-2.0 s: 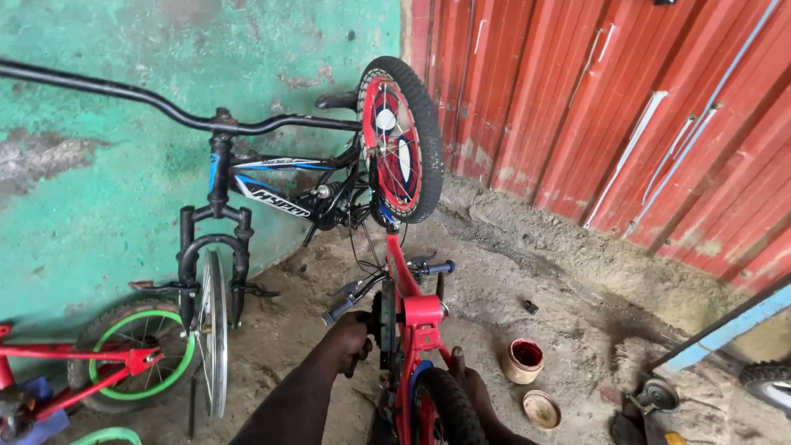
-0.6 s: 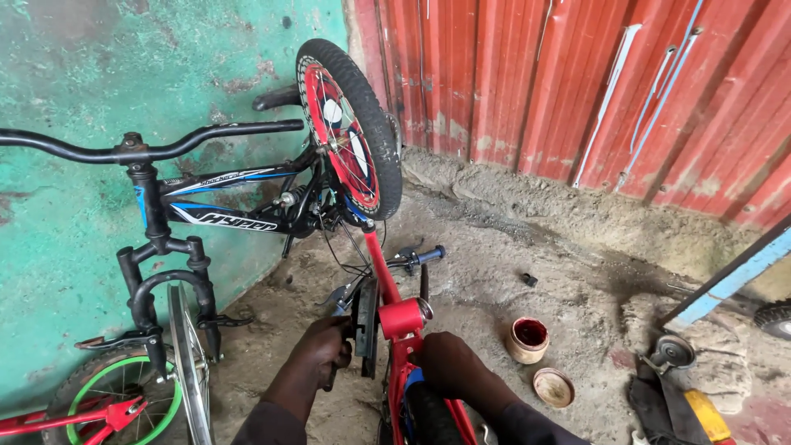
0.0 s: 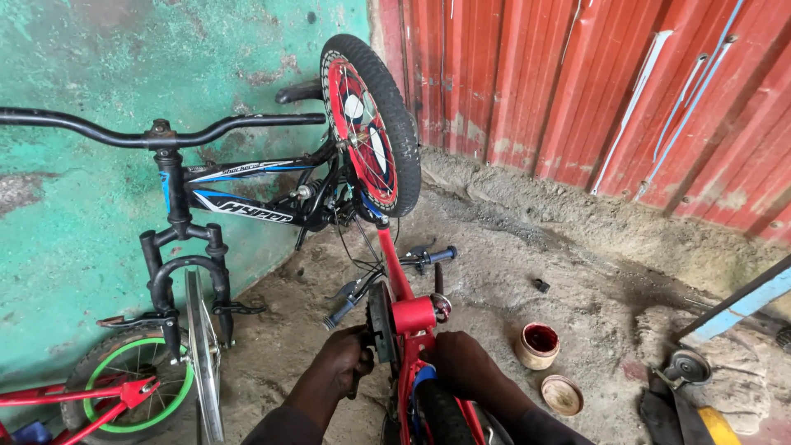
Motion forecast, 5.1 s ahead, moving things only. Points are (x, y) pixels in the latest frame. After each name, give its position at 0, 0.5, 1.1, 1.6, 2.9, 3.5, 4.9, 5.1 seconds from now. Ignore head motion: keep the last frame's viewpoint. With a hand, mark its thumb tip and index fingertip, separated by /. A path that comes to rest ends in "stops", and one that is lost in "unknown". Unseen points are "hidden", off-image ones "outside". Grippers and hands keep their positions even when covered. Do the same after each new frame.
left hand: (368, 336)/(376, 332) (367, 329)/(378, 324) (368, 327)/(380, 323) (371, 332)/(380, 326) (383, 356)/(387, 336) (388, 370)/(384, 338) (415, 384)/(376, 333) (416, 389)/(377, 332)
right hand: (427, 362)/(441, 361) (426, 358)/(444, 362) (423, 360)/(446, 367) (425, 359)/(445, 367) (428, 366)/(442, 373) (419, 357)/(426, 361) (421, 367)/(431, 381) (421, 371)/(431, 384)

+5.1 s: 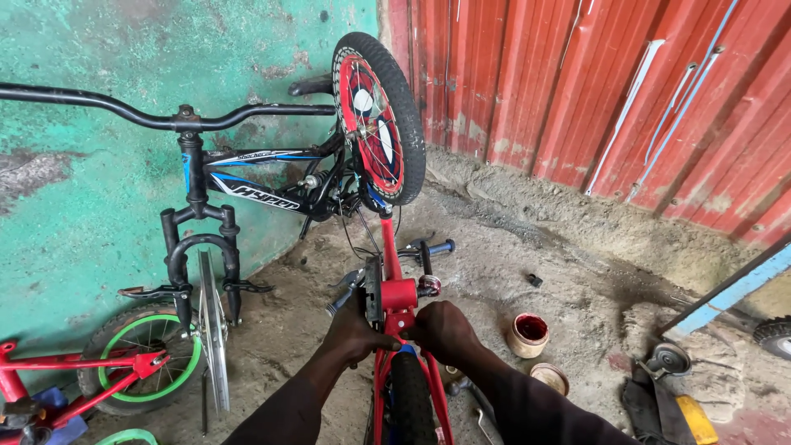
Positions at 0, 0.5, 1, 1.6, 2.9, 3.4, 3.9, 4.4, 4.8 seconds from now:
left hand: (407, 344)/(373, 297) (392, 337)/(375, 297) (394, 334)/(379, 289) (393, 334)/(382, 292) (393, 331)/(377, 288) (395, 334)/(376, 284) (399, 336)/(371, 284) (394, 338)/(362, 283) (394, 338)/(368, 293)
right hand: (411, 331)/(420, 342) (427, 318)/(439, 336) (450, 274)/(439, 273) (436, 293)/(435, 296) (449, 282)/(440, 285) (433, 285)/(428, 286) (436, 285)/(441, 284) stops

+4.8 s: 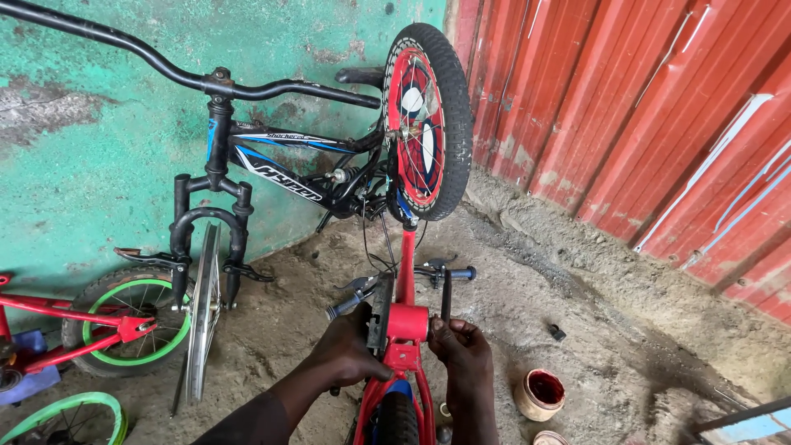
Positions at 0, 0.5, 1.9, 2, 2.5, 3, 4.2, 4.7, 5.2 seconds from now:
left hand: (384, 383)/(368, 319) (385, 384)/(369, 314) (384, 381)/(377, 317) (386, 380)/(372, 310) (386, 380)/(369, 311) (384, 382)/(361, 304) (387, 376)/(378, 331) (388, 377)/(378, 338) (389, 379)/(378, 328)
right hand: (443, 327)/(447, 326) (442, 320)/(445, 324) (432, 344)/(436, 335) (432, 345)/(437, 342) (429, 340)/(445, 326) (431, 344)/(434, 344) (458, 335)/(450, 324) (452, 346)/(436, 328) (450, 346)/(438, 317)

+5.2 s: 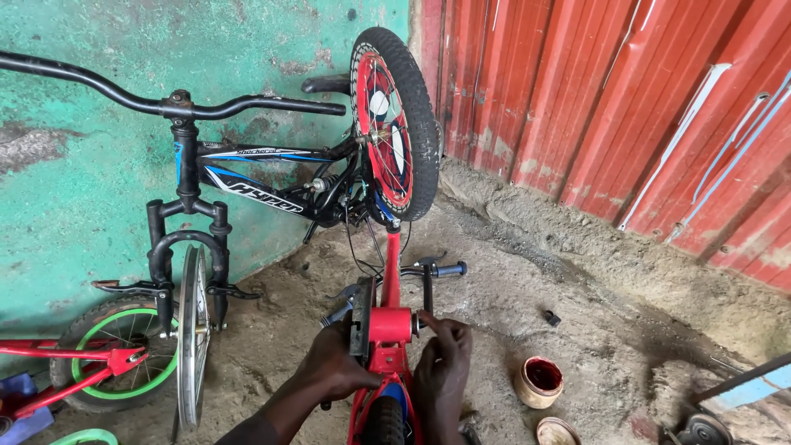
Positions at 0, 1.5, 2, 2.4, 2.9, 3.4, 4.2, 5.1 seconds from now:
left hand: (377, 386)/(364, 336) (378, 382)/(356, 334) (382, 382)/(367, 340) (390, 387)/(353, 324) (389, 381)/(352, 320) (393, 383)/(353, 320) (390, 385)/(357, 327) (380, 379)/(368, 337)
right hand: (435, 347)/(421, 318) (451, 333)/(450, 316) (555, 341)/(551, 328) (440, 333)/(425, 316) (442, 346)/(420, 335) (443, 346)/(425, 325) (428, 333)/(421, 316) (436, 357)/(425, 339)

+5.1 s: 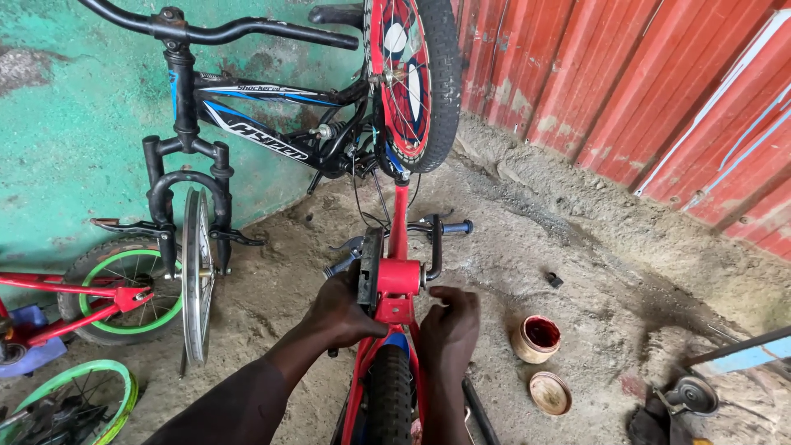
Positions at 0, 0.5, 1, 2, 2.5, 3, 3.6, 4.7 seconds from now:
left hand: (384, 331)/(373, 290) (387, 332)/(362, 274) (385, 332)/(366, 289) (388, 331)/(375, 295) (385, 328)/(370, 291) (389, 332)/(363, 286) stops
right hand: (443, 313)/(432, 294) (442, 306)/(429, 286) (444, 303)/(432, 271) (441, 302)/(428, 275) (451, 310)/(441, 287) (437, 292)/(430, 270) (446, 304)/(433, 284) (442, 314)/(429, 300)

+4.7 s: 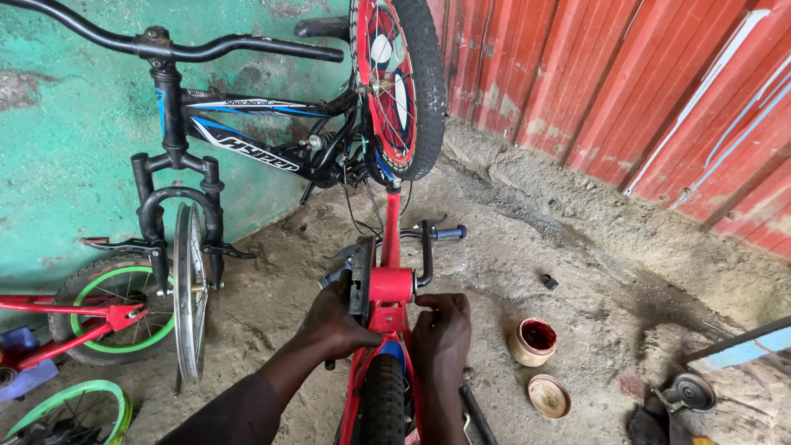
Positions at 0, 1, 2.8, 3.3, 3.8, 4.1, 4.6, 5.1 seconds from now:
small red bicycle: (391, 258) (393, 261) (391, 253) (383, 237) (394, 238) (394, 237) (400, 248) (410, 250)
black crank with chainring: (362, 278) (366, 281) (371, 276) (384, 279) (399, 282) (397, 276) (380, 266) (374, 267)
right hand: (435, 319)/(422, 305) (434, 311)/(422, 281) (473, 149)/(507, 142) (406, 72)/(422, 60) (410, 48)/(455, 39) (384, 95)/(428, 57) (497, 256)/(492, 254) (441, 287)/(437, 273)

